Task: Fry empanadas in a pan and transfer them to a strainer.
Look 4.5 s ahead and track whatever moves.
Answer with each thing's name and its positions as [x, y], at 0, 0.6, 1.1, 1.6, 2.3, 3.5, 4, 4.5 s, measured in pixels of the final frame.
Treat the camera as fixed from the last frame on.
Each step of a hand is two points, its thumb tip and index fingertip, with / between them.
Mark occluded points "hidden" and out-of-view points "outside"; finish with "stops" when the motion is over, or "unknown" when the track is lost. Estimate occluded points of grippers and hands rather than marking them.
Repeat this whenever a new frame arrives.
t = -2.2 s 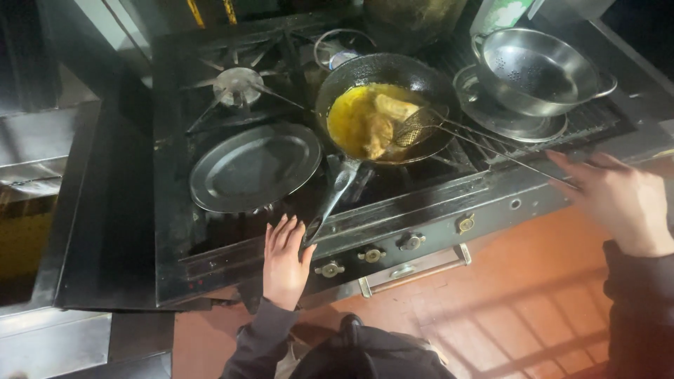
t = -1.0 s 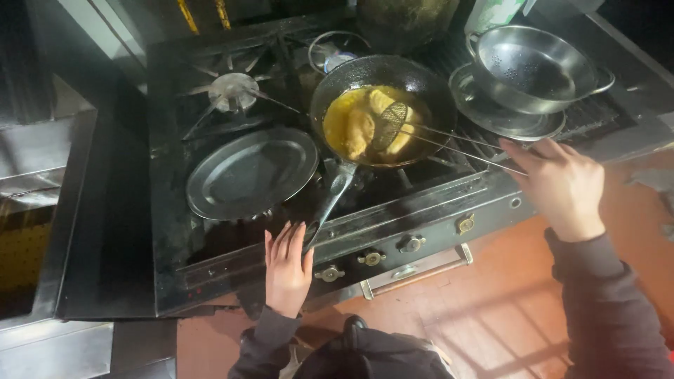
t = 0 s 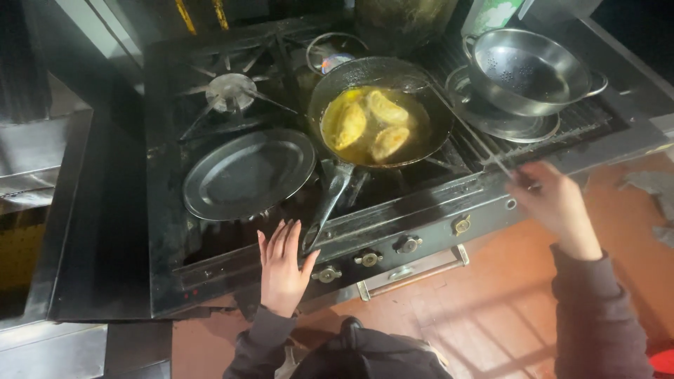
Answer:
long-handled wire mesh skimmer: [458, 121] [453, 129] [443, 137] [424, 129] [433, 119] [447, 111] [445, 124] [442, 132]
right hand: [511, 187]/[519, 175] [506, 188]/[522, 170] [518, 199]/[530, 171] [495, 147]/[477, 130] [508, 138]/[498, 121] [510, 143]/[500, 118] [524, 179]/[513, 146] [520, 176]/[508, 147]

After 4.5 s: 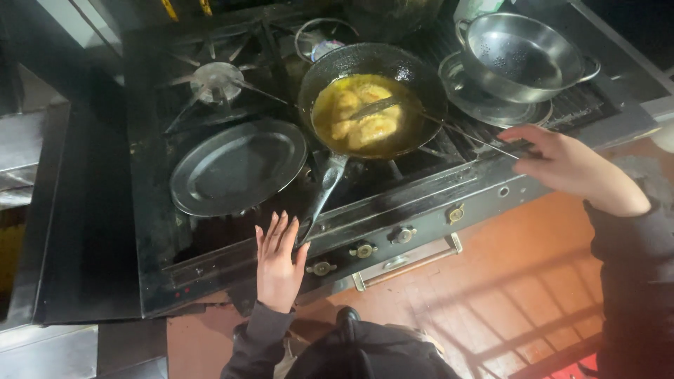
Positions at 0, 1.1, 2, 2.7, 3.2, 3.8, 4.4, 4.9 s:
long-handled wire mesh skimmer: [437, 122] [471, 151] [459, 146] [435, 112] [419, 136] [417, 131] [419, 145] [429, 121]
golden empanada: [373, 130] [380, 143] [377, 140] [365, 136] stops
right hand: [517, 166]/[503, 137] [599, 216]/[575, 177] [574, 203]/[548, 170] [489, 196]/[470, 172] [440, 208]/[428, 187] [429, 212]/[418, 193] [429, 215]/[440, 191] [462, 142]/[461, 134]

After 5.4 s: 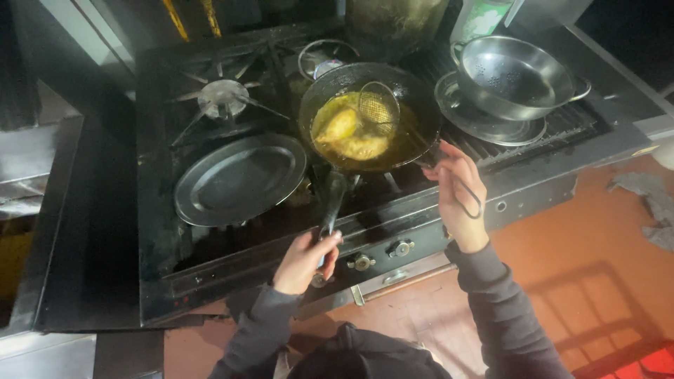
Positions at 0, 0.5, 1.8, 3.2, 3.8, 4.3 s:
long-handled wire mesh skimmer: [416, 140] [440, 135] [431, 153] [432, 162] [438, 153] [436, 157]
left hand: [334, 238]/[335, 249] [353, 252]/[342, 265] [347, 253]/[338, 267] stops
right hand: [446, 169]/[439, 169] [464, 168]/[459, 168] [445, 181]/[440, 180] [461, 188]/[458, 184] [463, 182]/[457, 177] [459, 176]/[455, 170]

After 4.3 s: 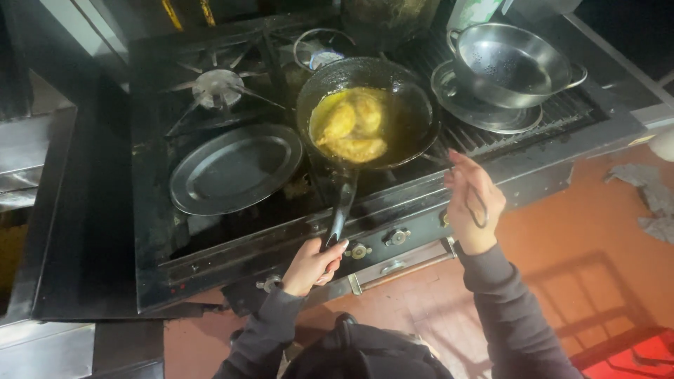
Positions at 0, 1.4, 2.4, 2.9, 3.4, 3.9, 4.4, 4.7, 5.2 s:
long-handled wire mesh skimmer: [437, 149] [437, 145] [426, 151] [438, 142] [436, 157] [430, 150] [421, 146] [437, 164] [422, 171]
right hand: [460, 169]/[456, 163] [462, 180]/[459, 173] [447, 181]/[446, 176] [453, 177]/[452, 174] [459, 178]/[456, 174] [457, 184]/[453, 181] [439, 184]/[437, 182] [474, 206]/[474, 198] [451, 221]/[445, 213]

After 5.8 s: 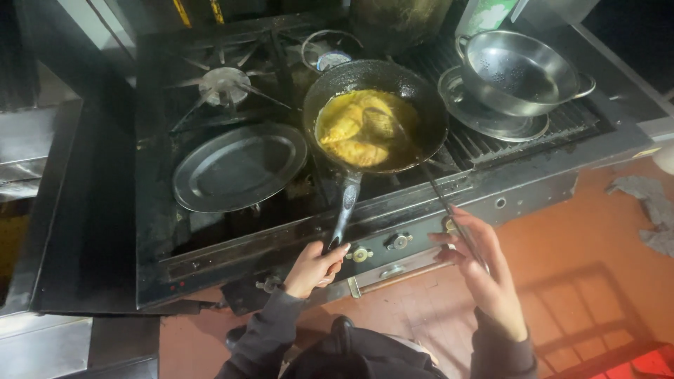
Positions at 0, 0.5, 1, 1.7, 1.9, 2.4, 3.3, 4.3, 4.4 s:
long-handled wire mesh skimmer: [425, 172] [416, 176] [421, 173] [421, 170] [415, 167] [410, 156] [429, 155] [372, 165] [376, 167]
golden empanada: [343, 124] [343, 124] [343, 124] [343, 124] [343, 124] [343, 124] [343, 124] [322, 105] [325, 106]
right hand: [464, 257]/[458, 220] [449, 237]/[452, 196] [464, 230]/[460, 193] [468, 227]/[464, 192] [459, 220]/[456, 184] [455, 216]/[452, 180] [471, 170]/[453, 156] [410, 197]/[392, 172] [413, 205]/[392, 178]

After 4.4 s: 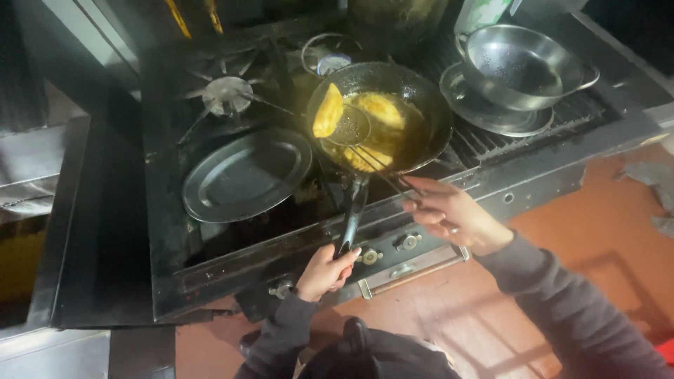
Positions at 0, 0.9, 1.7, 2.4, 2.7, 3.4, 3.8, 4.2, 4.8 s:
long-handled wire mesh skimmer: [381, 168] [415, 178] [415, 177] [415, 177] [414, 177] [415, 177] [500, 131] [558, 98] [569, 67]
golden empanada: [329, 111] [361, 111] [361, 112] [361, 111] [360, 110] [363, 108] [449, 51] [514, 61] [498, 75]
right hand: [419, 205]/[398, 178] [456, 227]/[442, 197] [454, 229]/[442, 198] [453, 227]/[442, 198] [452, 227]/[442, 198] [453, 223]/[442, 194] [534, 171]/[520, 150] [569, 124]/[563, 103] [578, 111]/[570, 96]

